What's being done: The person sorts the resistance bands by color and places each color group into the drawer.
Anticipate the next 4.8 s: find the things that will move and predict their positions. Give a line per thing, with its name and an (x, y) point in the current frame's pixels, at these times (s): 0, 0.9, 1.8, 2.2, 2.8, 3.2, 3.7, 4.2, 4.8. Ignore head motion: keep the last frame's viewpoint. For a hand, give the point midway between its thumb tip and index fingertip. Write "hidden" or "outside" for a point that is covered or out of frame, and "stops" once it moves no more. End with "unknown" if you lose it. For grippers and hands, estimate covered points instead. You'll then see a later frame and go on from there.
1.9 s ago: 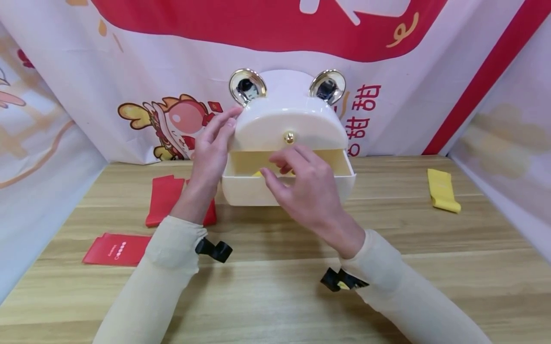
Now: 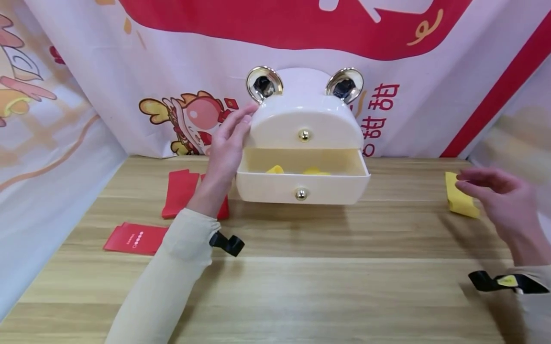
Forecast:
yellow resistance band: (460, 196) (460, 196) (459, 191) (460, 190) (464, 196) (454, 191) (427, 192) (418, 189) (411, 177)
right hand: (452, 176) (451, 202) (452, 208) (457, 202) (463, 182) (458, 169) (443, 164) (433, 161) (432, 144)

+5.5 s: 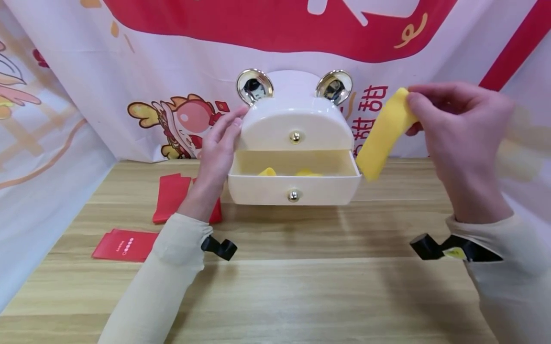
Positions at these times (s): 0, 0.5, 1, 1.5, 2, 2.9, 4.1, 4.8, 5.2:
yellow resistance band: (384, 134) (364, 113) (349, 136) (315, 154) (294, 156) (269, 164) stops
right hand: (407, 86) (385, 64) (358, 93) (321, 129) (288, 149) (259, 168) (294, 189) (289, 196) (291, 187)

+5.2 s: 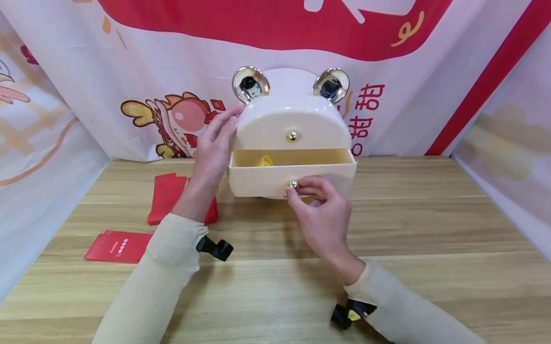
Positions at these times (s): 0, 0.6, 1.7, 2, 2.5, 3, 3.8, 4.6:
white middle drawer with gold knob: (293, 178) (290, 168) stops
left hand: (235, 111) (235, 111) (237, 112) (237, 112) (236, 113) (235, 113) (227, 114) (257, 187)
right hand: (288, 186) (284, 173) (287, 168) (287, 168) (318, 144) (337, 114) (324, 118) (324, 120)

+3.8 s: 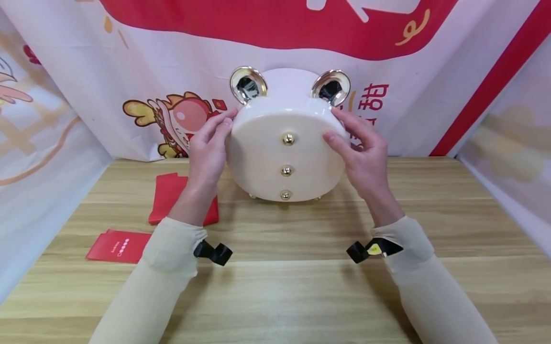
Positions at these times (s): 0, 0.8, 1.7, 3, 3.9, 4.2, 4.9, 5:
left hand: (227, 114) (259, 188) (284, 195) (284, 195) (285, 199) (285, 202) (285, 212) (285, 212)

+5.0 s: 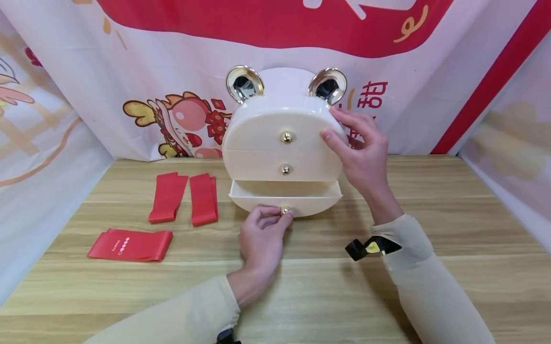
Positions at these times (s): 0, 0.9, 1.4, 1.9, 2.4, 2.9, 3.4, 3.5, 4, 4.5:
left hand: (284, 211) (284, 210) (284, 214) (284, 218) (262, 221) (201, 198) (201, 210) (202, 213) stops

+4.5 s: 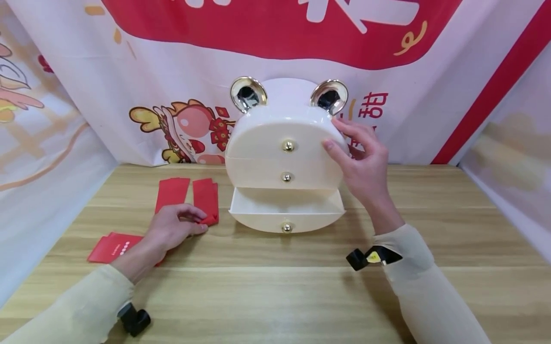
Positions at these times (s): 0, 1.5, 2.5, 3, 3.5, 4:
red resistance band: (206, 201) (204, 179) (314, 182) (325, 179) (315, 188) (305, 202)
left hand: (205, 221) (186, 155) (295, 157) (312, 155) (302, 171) (285, 193)

